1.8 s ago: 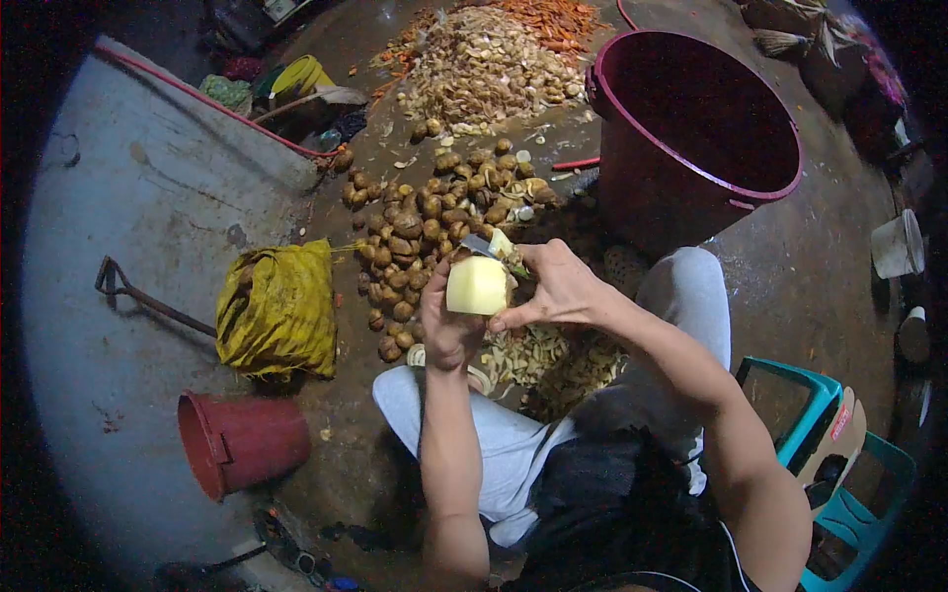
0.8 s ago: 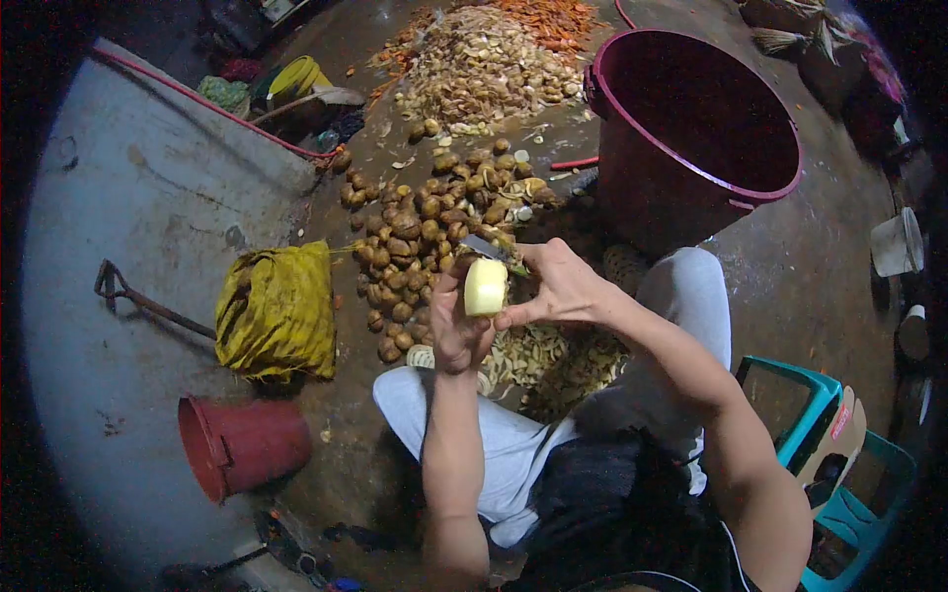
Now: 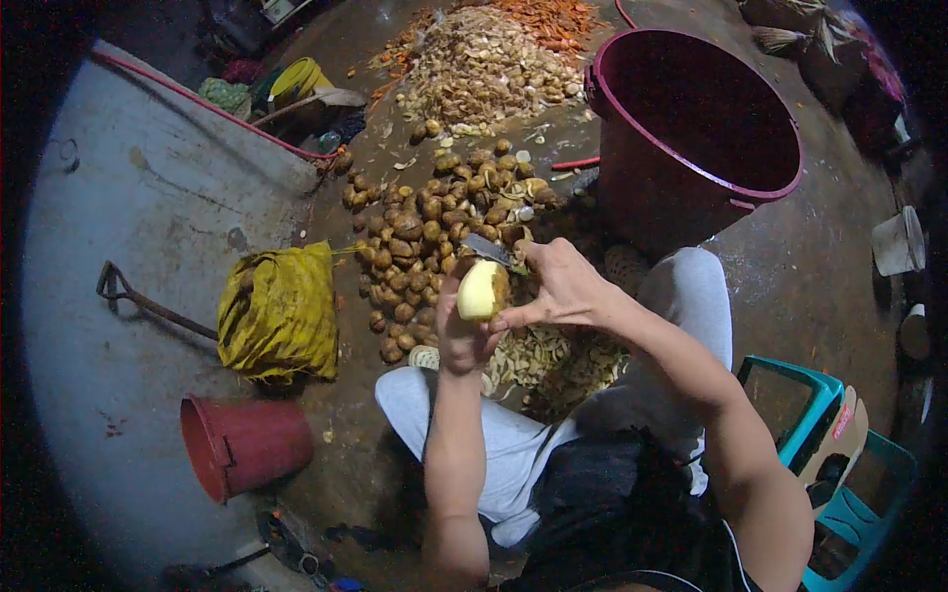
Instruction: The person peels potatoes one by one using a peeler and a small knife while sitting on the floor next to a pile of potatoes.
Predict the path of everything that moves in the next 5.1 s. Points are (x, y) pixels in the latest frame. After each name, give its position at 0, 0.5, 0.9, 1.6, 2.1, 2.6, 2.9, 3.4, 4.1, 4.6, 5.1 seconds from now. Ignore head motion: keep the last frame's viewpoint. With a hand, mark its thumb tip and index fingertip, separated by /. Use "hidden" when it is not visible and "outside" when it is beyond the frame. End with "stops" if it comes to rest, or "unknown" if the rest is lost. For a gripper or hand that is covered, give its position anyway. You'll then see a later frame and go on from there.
small peeled potato: (483, 292) (480, 284) (480, 294) (477, 290) (479, 296) (474, 282) (484, 291) (472, 271) (474, 274) (469, 281) (481, 283)
small green-handled knife: (501, 256) (480, 305) (498, 260) (491, 296) (496, 259) (495, 278) (500, 257) (505, 253) (506, 265) (506, 244) (498, 265)
right hand: (499, 327)/(540, 278) (491, 321)/(534, 290) (500, 328)/(526, 275) (493, 327)/(532, 291) (500, 331)/(531, 276) (489, 313)/(517, 277) (499, 328)/(535, 275) (496, 282)/(529, 273) (502, 281)/(523, 285) (508, 254)/(534, 269) (490, 311)/(532, 278)

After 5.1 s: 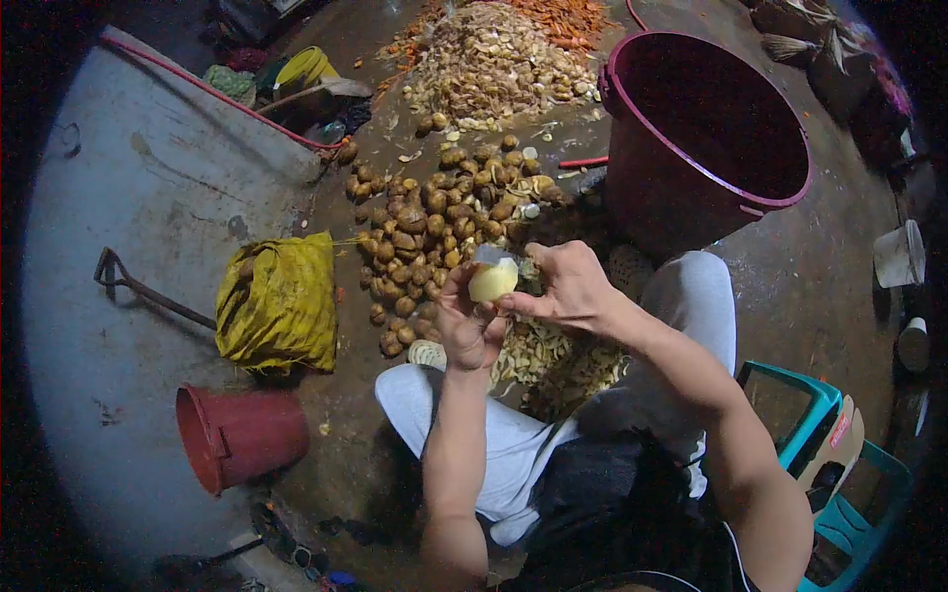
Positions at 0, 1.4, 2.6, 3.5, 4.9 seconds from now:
small peeled potato: (493, 280) (466, 272) (533, 341) hidden (532, 383)
small green-handled knife: (511, 262) (522, 228) hidden hidden (511, 255)
large brown potato: hidden hidden hidden (455, 214) (432, 242)
left hand: (489, 309)/(476, 263) (479, 286)/(466, 256) (546, 361)/(536, 350) (465, 208)/(449, 212) (387, 249)/(434, 218)
right hand: (502, 309)/(544, 276) (526, 241)/(538, 258) (576, 305)/(576, 297) (555, 278)/(558, 268) (538, 258)/(520, 242)

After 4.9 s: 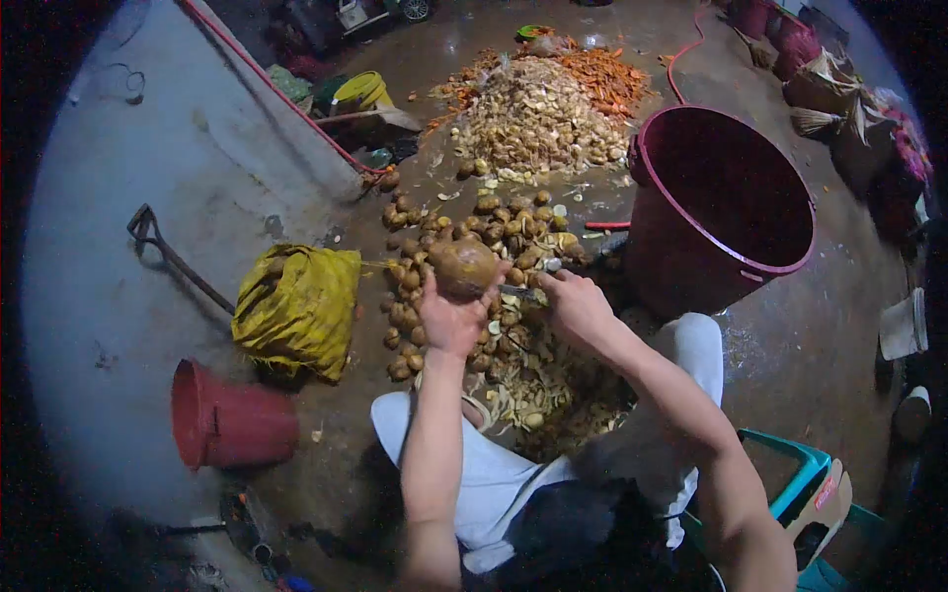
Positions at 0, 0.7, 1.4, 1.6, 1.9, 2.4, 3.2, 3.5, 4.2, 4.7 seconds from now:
small green-handled knife: (530, 293) (525, 320) (533, 297) (548, 294) (539, 310) (530, 326) (535, 312) (523, 335) (536, 321) (556, 293)
large brown potato: (465, 269) (497, 305) (498, 313) (496, 319) (478, 316) (492, 317) (502, 322) (496, 322) (498, 326) (472, 320)
left hand: (426, 267)/(470, 249) (507, 334)/(490, 291) (500, 339)/(490, 291) (495, 348)/(489, 288) (480, 346)/(462, 290) (489, 343)/(477, 296) (507, 345)/(502, 298) (503, 341)/(493, 295) (498, 360)/(495, 297) (474, 347)/(463, 289)
right hand: (554, 299)/(540, 283) (551, 327)/(537, 307) (549, 306)/(546, 295) (564, 300)/(563, 296) (553, 313)/(543, 297) (540, 327)/(530, 306) (550, 334)/(547, 314) (545, 329)/(535, 313) (541, 354)/(543, 331) (549, 321)/(556, 292)

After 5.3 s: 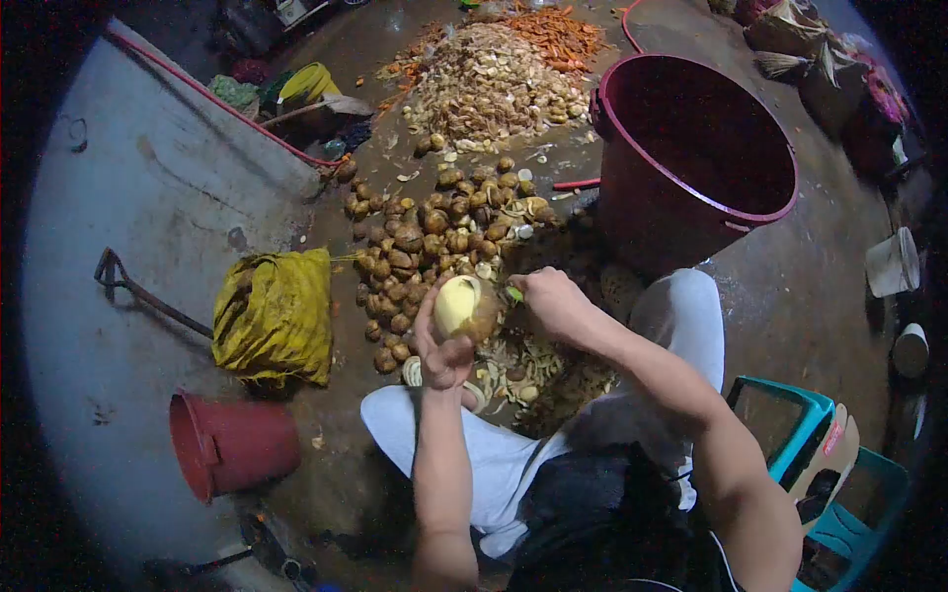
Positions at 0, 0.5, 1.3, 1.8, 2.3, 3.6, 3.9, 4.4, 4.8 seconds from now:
small green-handled knife: (504, 292) (491, 319) (503, 296) (509, 289) (497, 311) (487, 317) (494, 295) (485, 312) (514, 281)
large brown potato: (465, 308) (456, 303) (454, 300) (454, 300) (471, 298) (454, 295) (456, 296) (455, 294) (445, 293)
left hand: (466, 340)/(449, 279) (477, 330)/(426, 287) (459, 326)/(437, 280) (431, 330)/(446, 282) (487, 331)/(448, 276) (470, 326)/(422, 283) (469, 321)/(425, 279) (463, 323)/(432, 285) (421, 314)/(426, 273)
right hand: (531, 294)/(528, 290) (519, 315)/(497, 283) (521, 314)/(510, 291) (510, 326)/(513, 299) (520, 307)/(505, 279) (515, 312)/(506, 297) (518, 306)/(512, 283) (507, 313)/(504, 292) (519, 308)/(520, 283)

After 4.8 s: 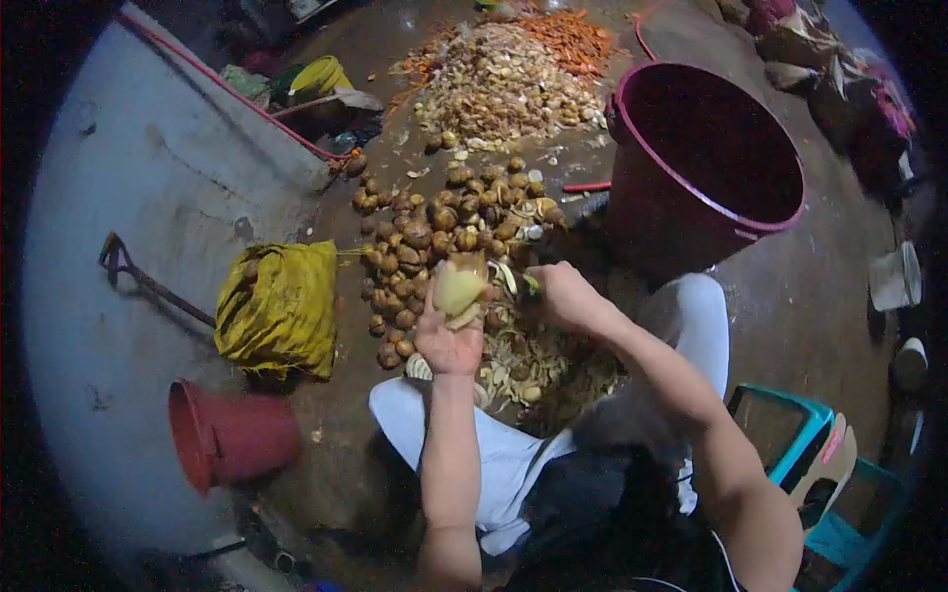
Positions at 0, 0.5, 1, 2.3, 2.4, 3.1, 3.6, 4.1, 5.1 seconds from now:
small green-handled knife: (526, 280) (519, 287) (505, 314) (500, 309) (507, 291) (506, 304) (502, 305) (508, 279) (509, 285)
large brown potato: (459, 289) (463, 323) (488, 341) (475, 306) (475, 312) (486, 316) (480, 308) (466, 307) (485, 305)
left hand: (435, 308)/(441, 268) (440, 297)/(451, 292) (466, 303)/(482, 307) (440, 288)/(453, 286) (444, 290)/(456, 286) (456, 295)/(472, 288) (445, 301)/(463, 284) (438, 300)/(466, 290) (450, 292)/(475, 282)
right hand: (531, 307)/(532, 282) (521, 299)/(527, 281) (506, 381)/(534, 331) (488, 322)/(513, 320) (492, 329)/(516, 304) (495, 354)/(534, 312) (491, 341)/(531, 305) (490, 309)/(516, 291) (493, 334)/(531, 301)

